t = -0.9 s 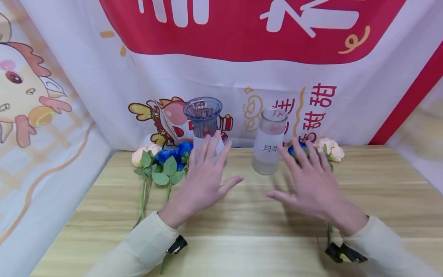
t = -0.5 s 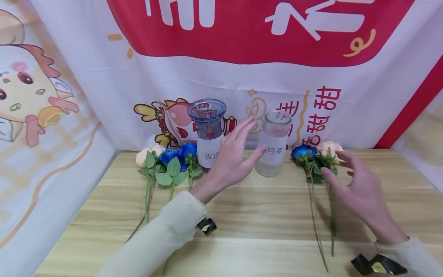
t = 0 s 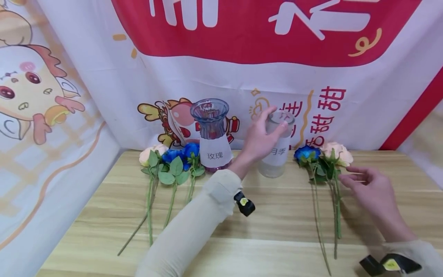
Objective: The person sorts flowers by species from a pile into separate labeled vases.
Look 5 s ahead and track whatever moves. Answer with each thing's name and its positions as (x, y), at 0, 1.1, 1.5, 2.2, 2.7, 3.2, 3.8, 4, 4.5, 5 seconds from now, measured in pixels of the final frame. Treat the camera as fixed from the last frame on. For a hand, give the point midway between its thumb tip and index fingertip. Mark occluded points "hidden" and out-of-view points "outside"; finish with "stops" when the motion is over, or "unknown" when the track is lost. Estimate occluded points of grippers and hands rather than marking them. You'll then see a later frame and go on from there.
large peach rose: (338, 169) (338, 169) (343, 166) (348, 162) (345, 162) (358, 159) (376, 155) (380, 154) (389, 145) (400, 130)
right hand: (338, 171) (331, 182) (334, 176) (337, 172) (341, 170) unknown

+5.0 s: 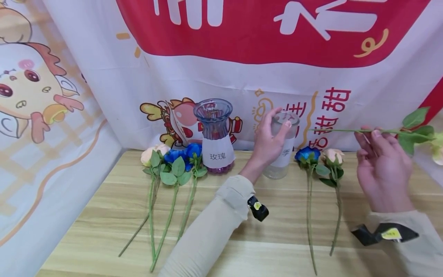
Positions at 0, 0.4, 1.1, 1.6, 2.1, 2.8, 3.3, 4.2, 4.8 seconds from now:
large peach rose: (411, 133) (408, 128) (390, 116) (373, 114) (374, 116) (370, 114) (353, 102) (332, 97) (299, 111)
right hand: (371, 131) (364, 123) (344, 113) (328, 112) (328, 111) (323, 109) (307, 110) (297, 115) (300, 115)

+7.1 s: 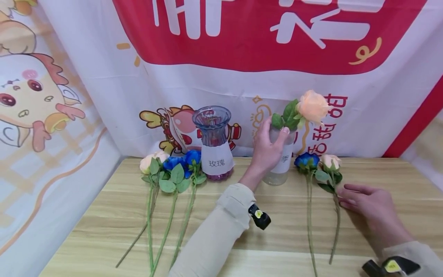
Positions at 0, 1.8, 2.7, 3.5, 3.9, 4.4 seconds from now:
peach rose with dark stem: (333, 181) (366, 144) (396, 138) (395, 127) (379, 120) (365, 120)
right hand: (333, 186) (351, 152) (370, 132) (369, 120) (350, 115) (337, 115)

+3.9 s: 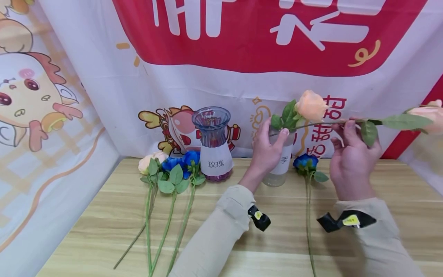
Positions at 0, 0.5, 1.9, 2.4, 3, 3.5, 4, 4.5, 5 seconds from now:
peach rose with dark stem: (381, 122) (367, 121) (337, 129) (334, 130) (336, 128) (337, 123) (335, 120) (335, 116) (320, 110)
right hand: (349, 116) (337, 116) (314, 122) (311, 123) (311, 122) (310, 121) (308, 118) (305, 115) (293, 122)

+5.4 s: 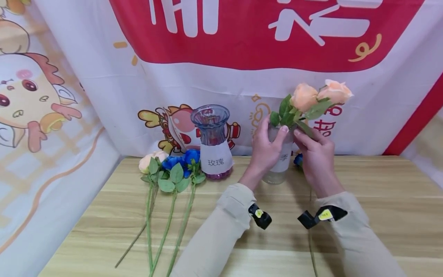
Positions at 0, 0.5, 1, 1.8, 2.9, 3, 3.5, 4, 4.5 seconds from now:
pale peach rose with green stem: (150, 180) (150, 180) (150, 180) (150, 180) (150, 180) (150, 180) (150, 179) (151, 174) (151, 170)
left hand: (278, 120) (276, 119) (272, 118) (208, 150) (149, 183) (149, 185) (150, 187) (154, 183) (156, 183)
right hand: (293, 123) (297, 136) (291, 140) stops

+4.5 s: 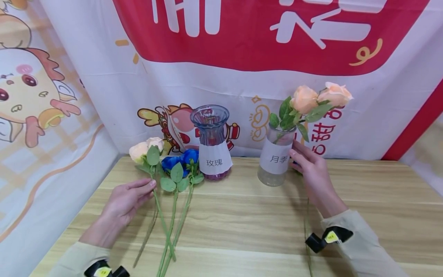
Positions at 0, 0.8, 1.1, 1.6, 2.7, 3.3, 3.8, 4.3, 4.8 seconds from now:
pale peach rose with green stem: (149, 168) (151, 165) (153, 164) (150, 159) (143, 125) (157, 109) (175, 105) (188, 102) (203, 100)
small peach rosebud: (155, 161) (158, 158) (163, 159) (181, 171) stops
left hand: (154, 182) (157, 181) (157, 181) (157, 172) (168, 130) (187, 110) (201, 103) (215, 102) (228, 103)

